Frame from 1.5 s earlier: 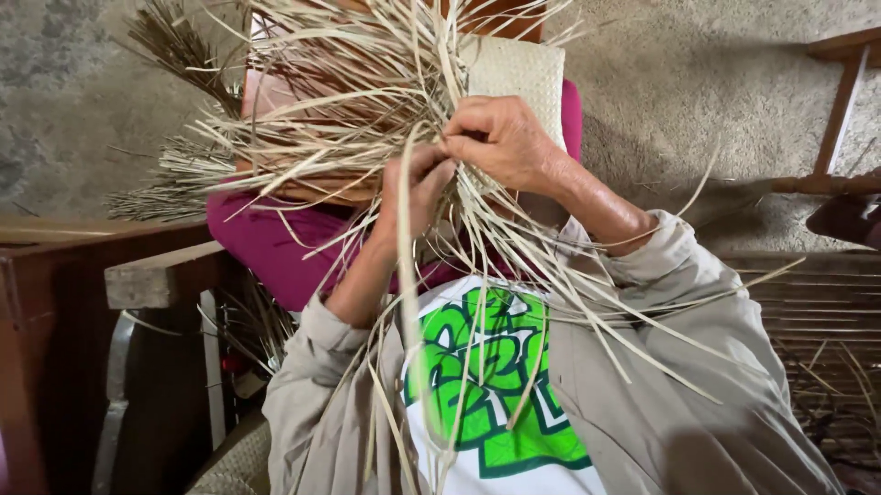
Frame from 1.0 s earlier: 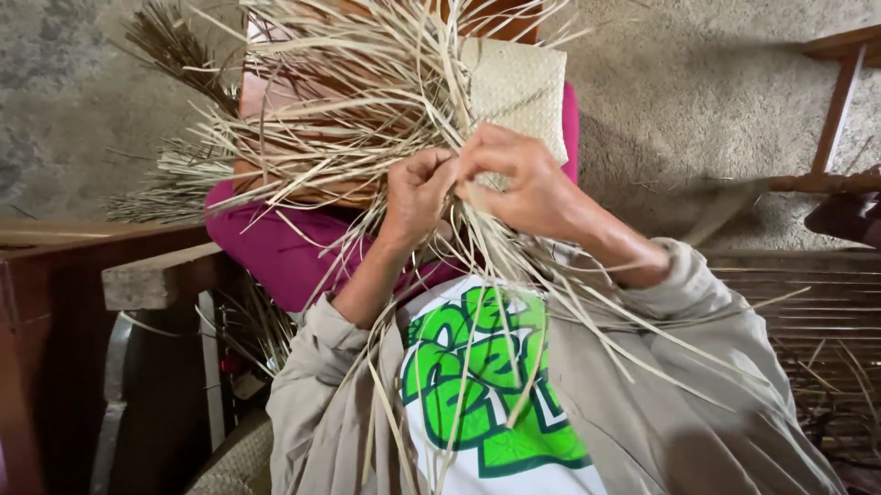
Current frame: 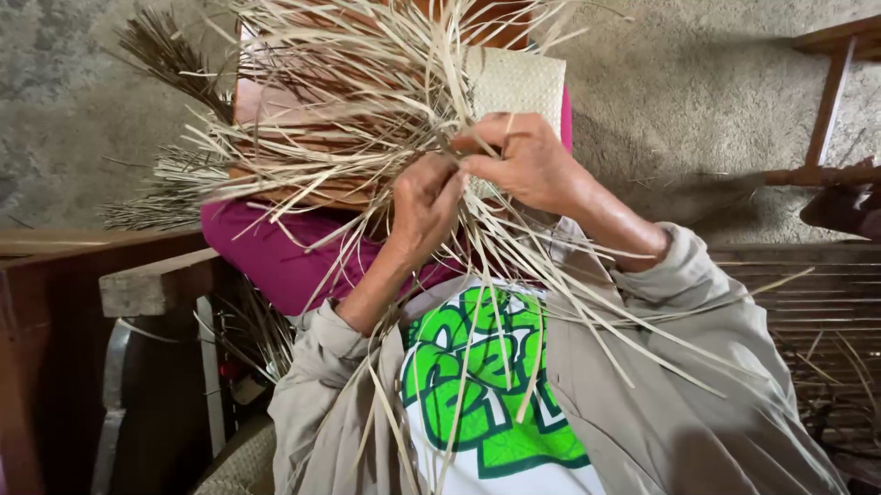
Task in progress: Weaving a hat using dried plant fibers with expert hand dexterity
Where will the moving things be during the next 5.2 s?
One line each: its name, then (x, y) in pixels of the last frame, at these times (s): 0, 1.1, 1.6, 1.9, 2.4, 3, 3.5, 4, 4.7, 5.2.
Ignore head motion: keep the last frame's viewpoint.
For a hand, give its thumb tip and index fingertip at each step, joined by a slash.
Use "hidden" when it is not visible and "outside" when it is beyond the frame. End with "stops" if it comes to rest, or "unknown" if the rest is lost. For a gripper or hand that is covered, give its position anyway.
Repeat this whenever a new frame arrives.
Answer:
partly woven straw hat with loose strands: (493, 99) (500, 108) (495, 101) (494, 105) (487, 99) (492, 102) (491, 105) (486, 102) (485, 78) (489, 93)
left hand: (468, 171)/(464, 178) (478, 176)/(468, 188) (463, 166)/(470, 174) (471, 156)/(467, 155) (475, 145)/(462, 144) (464, 142)/(459, 152) (471, 149)/(454, 164) (463, 166)/(458, 159) (458, 152)/(455, 140) (469, 157)/(472, 149)
right hand: (460, 161)/(448, 149) (473, 179)/(470, 186) (479, 181)/(488, 173) (493, 211)/(495, 223) (464, 165)/(446, 134) (430, 221)/(431, 217) (456, 216)/(468, 213) (459, 173)/(453, 163) (451, 131)/(458, 143) (459, 162)/(466, 179)

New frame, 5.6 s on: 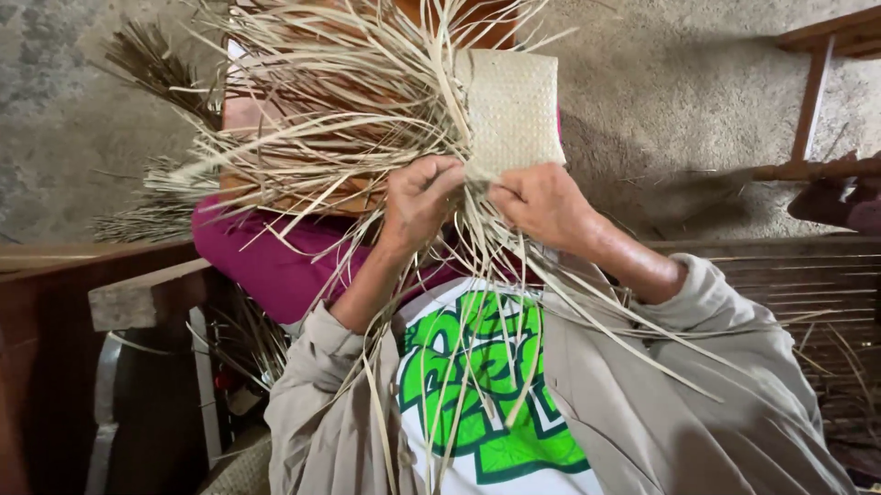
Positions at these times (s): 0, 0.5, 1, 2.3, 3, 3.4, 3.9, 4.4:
partly woven straw hat with loose strands: (489, 110) (491, 110) (489, 98) (494, 108) (488, 87) (487, 106) stops
left hand: (474, 171)/(474, 168) (476, 178)/(475, 176) (465, 166)/(465, 170) (477, 172)/(476, 173) (470, 163)/(470, 165) (458, 157)/(466, 155) (470, 161)/(467, 175) (464, 154)/(451, 147)
right hand: (492, 198)/(512, 209) (480, 172)/(456, 170) (454, 160)/(453, 155) (492, 173)/(481, 183) (464, 148)/(467, 149) (471, 180)/(490, 181) (477, 153)/(473, 151) (461, 155)/(452, 144)

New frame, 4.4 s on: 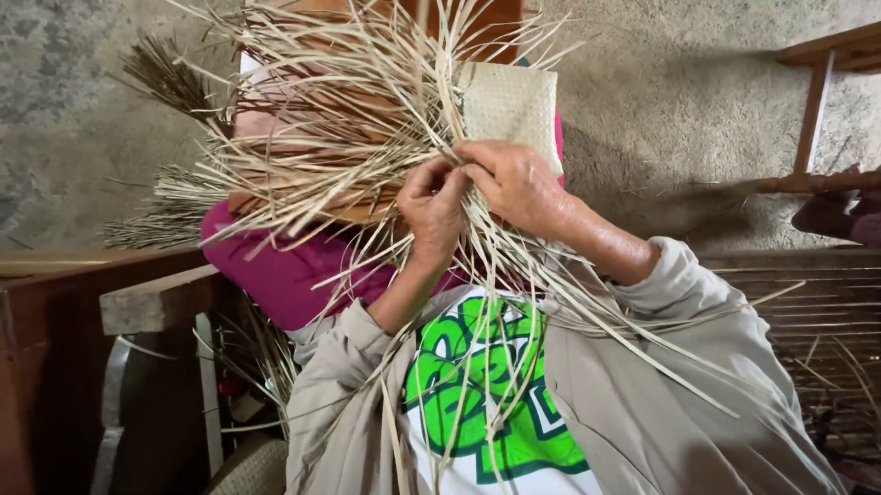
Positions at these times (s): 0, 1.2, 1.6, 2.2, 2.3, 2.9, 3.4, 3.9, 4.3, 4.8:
partly woven straw hat with loose strands: (485, 115) (485, 124) (486, 122) (479, 101) (478, 100) (494, 117) (502, 120) (502, 113) (504, 124) (509, 127)
left hand: (466, 164)/(453, 157) (467, 185)/(460, 184) (468, 198)/(467, 188) (460, 180)/(467, 170) (461, 179)/(464, 173) (474, 184)/(478, 179) (489, 188)/(485, 180) (477, 188)/(477, 186) (477, 172)/(477, 180) (494, 184)/(496, 181)
right hand: (463, 165)/(454, 154) (465, 222)/(469, 220) (461, 189)/(455, 177) (450, 144)/(445, 154) (445, 152)/(448, 158) (490, 179)/(491, 182) (491, 192)/(486, 189) (479, 186)/(482, 175) (514, 187)/(506, 186) (501, 204)/(521, 202)

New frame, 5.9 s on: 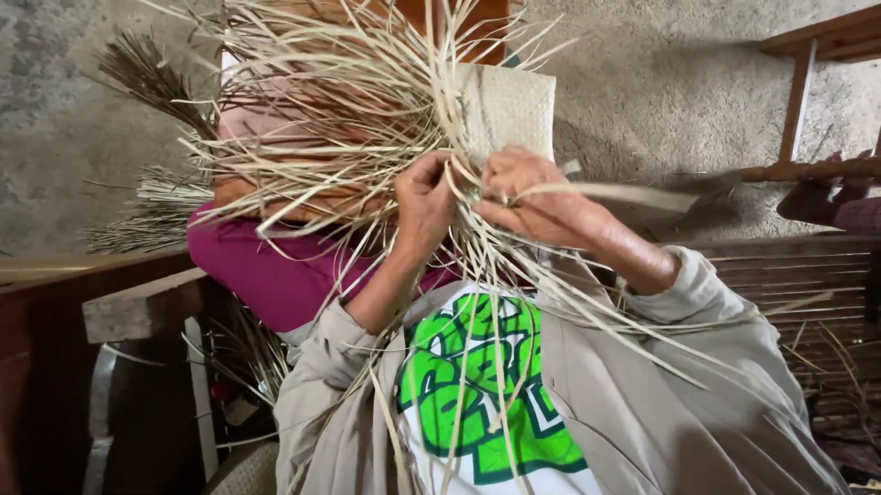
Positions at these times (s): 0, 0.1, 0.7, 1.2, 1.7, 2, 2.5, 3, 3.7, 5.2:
partly woven straw hat with loose strands: (487, 118) (485, 120) (479, 111) (479, 123) (476, 120) (472, 121) (470, 102) (472, 106) (488, 118) (494, 123)
left hand: (469, 162)/(470, 163) (465, 163)/(466, 168) (461, 160)/(453, 160) (453, 145)/(445, 171) (450, 170)/(443, 174) (448, 186)/(448, 191) (449, 182)/(453, 167) (452, 174)/(458, 170) (470, 176)/(472, 168) (481, 175)/(485, 177)
right hand: (476, 210)/(497, 207) (487, 228)/(491, 232) (462, 172)/(445, 143) (421, 322)/(400, 315) (459, 227)/(471, 220) (465, 216)/(462, 211) (438, 161)/(436, 161) (451, 175)/(461, 179) (478, 196)/(496, 198) (495, 170)/(506, 193)

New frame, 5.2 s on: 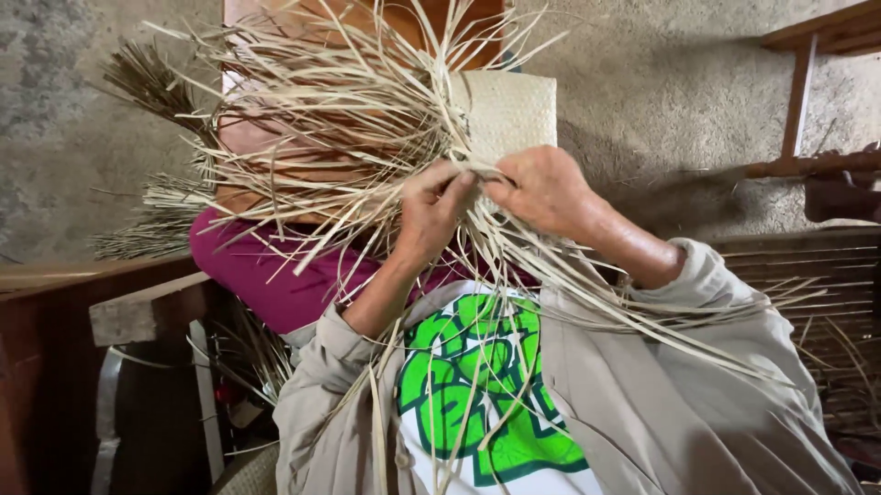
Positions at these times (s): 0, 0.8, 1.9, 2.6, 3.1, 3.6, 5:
left hand: (477, 174)/(481, 177) (470, 175)/(474, 174) (470, 157)/(461, 158) (385, 159)/(387, 142) (459, 163)/(451, 173) (460, 187)/(458, 175) (460, 173)/(463, 178)
right hand: (491, 169)/(502, 191) (455, 173)/(436, 168) (466, 182)/(455, 168) (423, 219)/(447, 240) (452, 229)/(464, 225) (451, 184)/(446, 178) (494, 176)/(480, 170)

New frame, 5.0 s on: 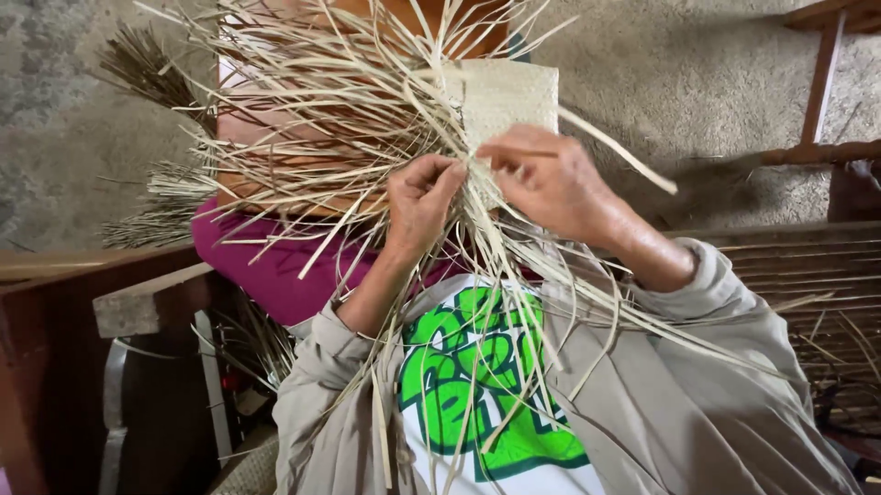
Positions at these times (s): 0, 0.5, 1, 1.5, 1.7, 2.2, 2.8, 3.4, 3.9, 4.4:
partly woven straw hat with loose strands: (486, 111) (493, 118) (476, 95) (483, 109) (490, 111) (498, 117) (490, 101) (467, 105) (430, 107) (421, 126)
left hand: (463, 167)/(467, 172) (474, 172)/(478, 171) (453, 167)/(456, 170) (465, 170)/(472, 170) (471, 168)/(473, 173) (483, 171)/(487, 174) (477, 168)/(479, 166) (443, 153)/(447, 163) (425, 143)/(415, 150) (426, 185)/(405, 180)
right hand: (498, 171)/(484, 165) (493, 203)/(507, 200) (476, 162)/(453, 143) (472, 188)/(473, 186) (483, 184)/(482, 182) (496, 188)/(530, 190) (477, 163)/(475, 154) (466, 189)/(498, 182) (432, 272)/(442, 237) (430, 231)/(441, 247)

